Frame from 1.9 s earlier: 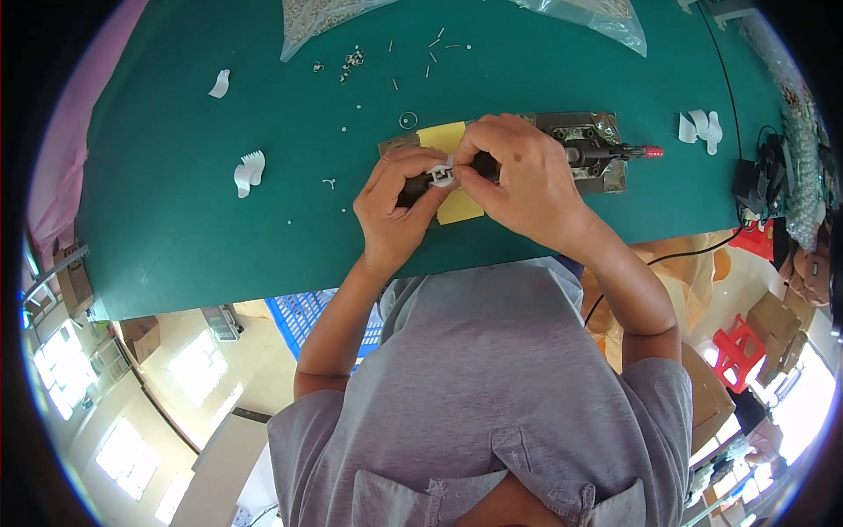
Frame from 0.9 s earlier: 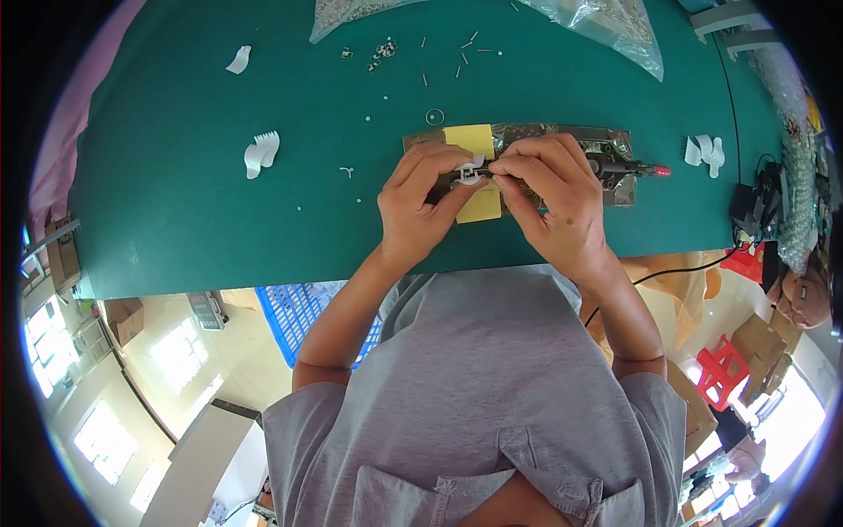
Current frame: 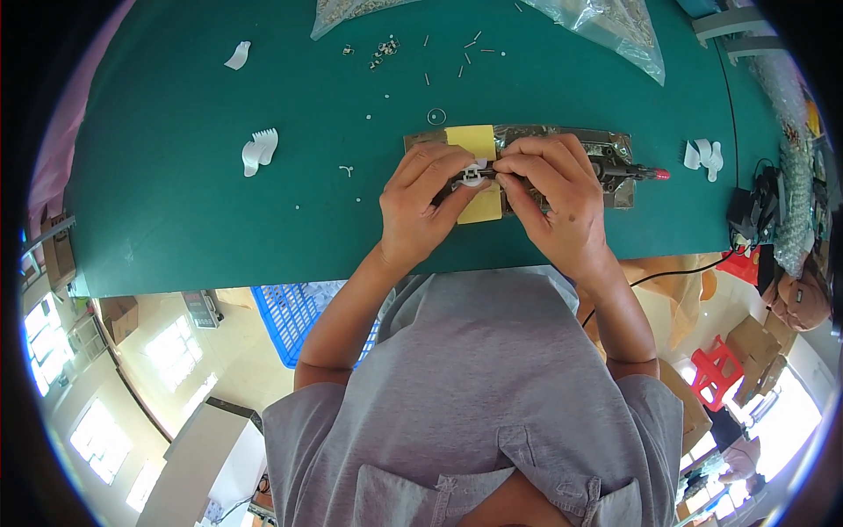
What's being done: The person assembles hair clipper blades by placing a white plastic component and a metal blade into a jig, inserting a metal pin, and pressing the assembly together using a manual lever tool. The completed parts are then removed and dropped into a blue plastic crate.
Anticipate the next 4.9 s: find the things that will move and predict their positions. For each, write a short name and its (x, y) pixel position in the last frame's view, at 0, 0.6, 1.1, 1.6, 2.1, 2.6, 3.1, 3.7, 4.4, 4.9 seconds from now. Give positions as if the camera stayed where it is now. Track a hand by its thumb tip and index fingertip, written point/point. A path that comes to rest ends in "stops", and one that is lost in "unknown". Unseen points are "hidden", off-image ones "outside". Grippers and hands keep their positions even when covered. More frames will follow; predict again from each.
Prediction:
right hand: (507, 176)/(507, 168) (496, 170)/(492, 159) (493, 167)/(488, 158) (486, 166)/(488, 159) (510, 162)/(507, 155) (518, 166)/(511, 155) (505, 174)/(502, 168) (508, 175)/(499, 166) (514, 173)/(521, 171) (508, 166)/(512, 164)

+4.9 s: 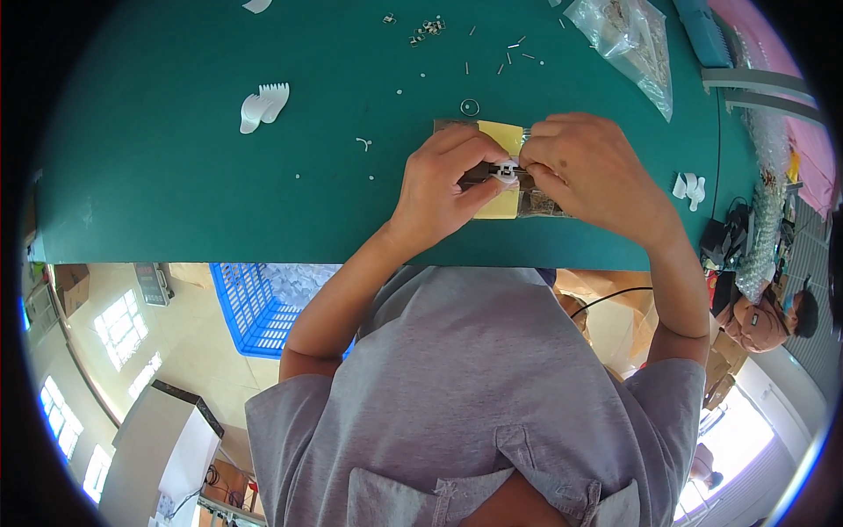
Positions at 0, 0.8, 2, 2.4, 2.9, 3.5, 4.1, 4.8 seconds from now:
red-handled press lever: (654, 199) (654, 199) (654, 199) (649, 196) (672, 202) (659, 200) stops
right hand: (534, 169)/(535, 167) (535, 172)/(539, 169) (664, 150)/(665, 144) (662, 158)/(650, 183) (708, 164)/(692, 189) (679, 172)/(672, 179) (514, 165)/(515, 155) (528, 176)/(529, 159)

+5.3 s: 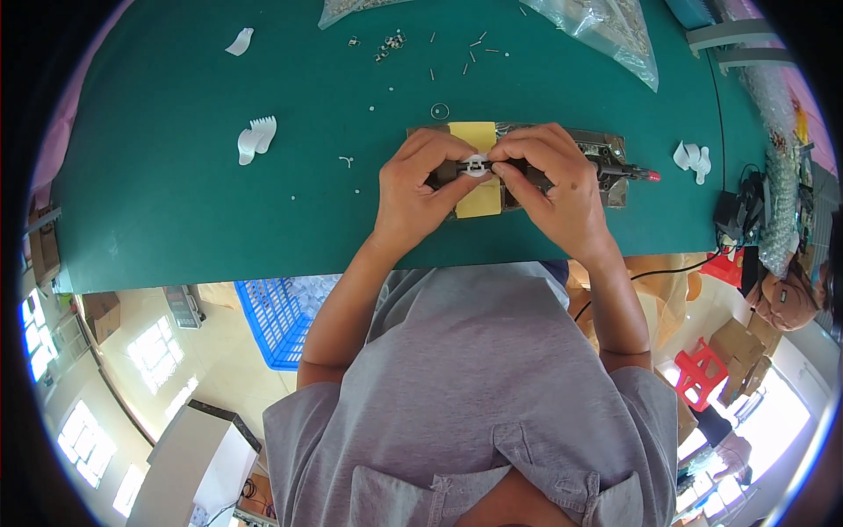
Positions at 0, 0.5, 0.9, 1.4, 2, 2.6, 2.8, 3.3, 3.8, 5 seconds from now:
white plastic claw clip: (476, 166) (476, 165) (478, 166) (479, 162) (478, 166) (480, 165) (480, 165) (477, 163) (477, 165) (382, 166)
thin metal pin: hidden hidden hidden (487, 36) (489, 166) (496, 164) (495, 164) (497, 163) (496, 165) hidden
left hand: (474, 173)/(469, 157) (479, 173)/(470, 157) (477, 176)/(472, 158) (480, 174)/(473, 155) (479, 175)/(474, 155) (481, 177)/(474, 154) (480, 176)/(473, 154) (479, 172)/(474, 155) (477, 174)/(471, 157) (389, 176)/(361, 166)
right hand: (504, 167)/(499, 154) (486, 160)/(489, 152) (534, 80)/(534, 78) (496, 56)/(500, 48) (501, 168)/(503, 161) (510, 165)/(508, 158) (509, 169)/(507, 158) (527, 167)/(529, 152) (668, 161)/(664, 166) (690, 145)/(683, 170)

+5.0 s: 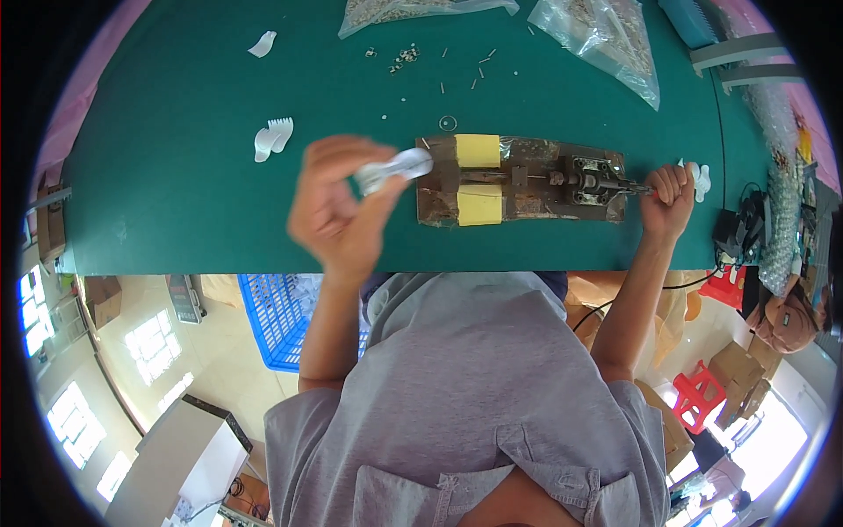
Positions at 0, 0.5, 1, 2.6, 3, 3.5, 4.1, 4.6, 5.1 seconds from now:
white plastic claw clip: (394, 169) (280, 289) hidden hidden hidden hidden hidden hidden hidden
white toothed plastic clip half: (263, 145) (263, 145) (263, 145) (479, 209) (485, 192) (483, 184) (483, 183) (485, 183) (491, 182)
white toothed plastic clip half: hidden hidden hidden (626, 91) (528, 117) (486, 169) (478, 169) (487, 169) (496, 170)
left hand: (400, 179)/(375, 167) (256, 284)/(263, 280) (260, 226)/(248, 213) (476, 220)/(479, 202) (460, 205)/(473, 188) (476, 196)/(454, 139) (475, 188)/(461, 125) (472, 189)/(479, 163) (483, 191)/(489, 162)
right hand: (691, 164)/(684, 188) (694, 168)/(688, 190) (696, 170)/(688, 191) (629, 97)/(624, 81) (538, 122)/(532, 107) (495, 170)/(491, 162) (494, 173)/(490, 171) (498, 108)/(499, 105) (405, 132)/(402, 127)

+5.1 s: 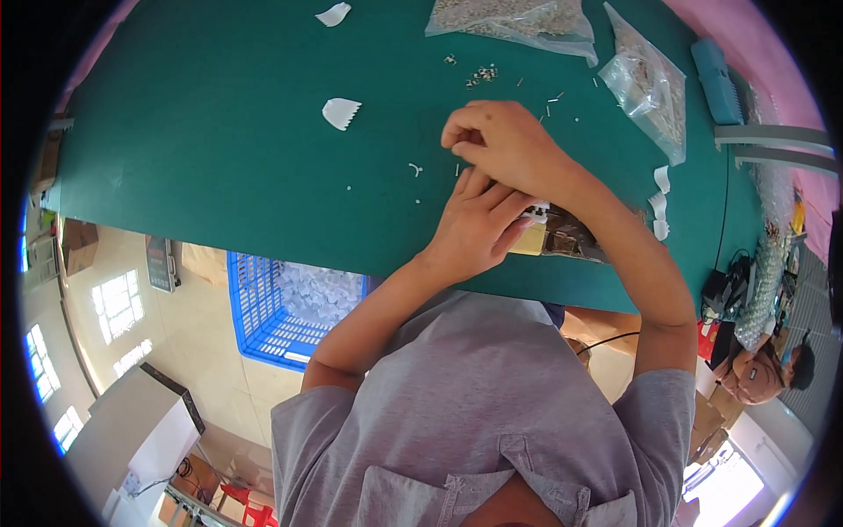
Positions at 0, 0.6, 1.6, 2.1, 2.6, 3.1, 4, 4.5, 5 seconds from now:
thin metal pin: hidden (546, 161) (548, 212) (546, 212) (549, 216) (550, 213) hidden hidden hidden
small metal spring: hidden hidden hidden hidden (490, 73) (525, 124) (540, 212) stops
right hand: (460, 149)/(457, 143) (552, 161)/(552, 155) (560, 210)/(549, 189) (589, 172)/(585, 156) (497, 77)/(494, 67) (529, 112)/(528, 118) (549, 215)/(551, 211) stops

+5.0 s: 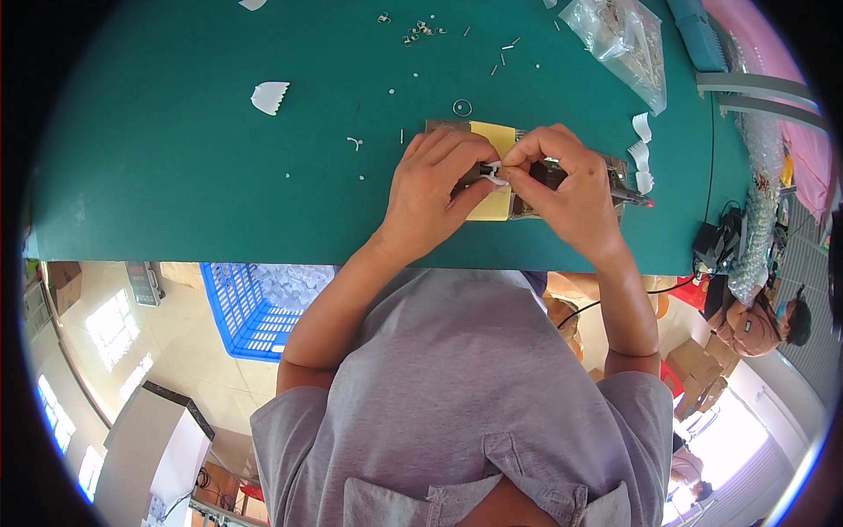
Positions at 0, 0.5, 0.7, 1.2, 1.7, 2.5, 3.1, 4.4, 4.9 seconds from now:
white toothed plastic clip half: (494, 166) (522, 161) (523, 148) (523, 144) (490, 164) stops
small metal spring: (501, 169) hidden hidden hidden (562, 86) (553, 86) (545, 94) (495, 170) (495, 172)
left hand: (486, 186)/(488, 161) (487, 185)/(484, 136) (484, 185)/(482, 135) (484, 182)/(480, 118) (487, 186)/(486, 119) (479, 181)/(484, 127) (480, 182)/(485, 127) (485, 178)/(490, 134) (499, 186)/(487, 165)
right hand: (511, 174)/(516, 169) (552, 161)/(557, 151) (536, 167)/(540, 158) (541, 160)/(550, 152) (503, 166)/(506, 162) (556, 89)/(561, 86) (548, 92)/(551, 88) (503, 173)/(507, 165) (569, 144)/(569, 130)

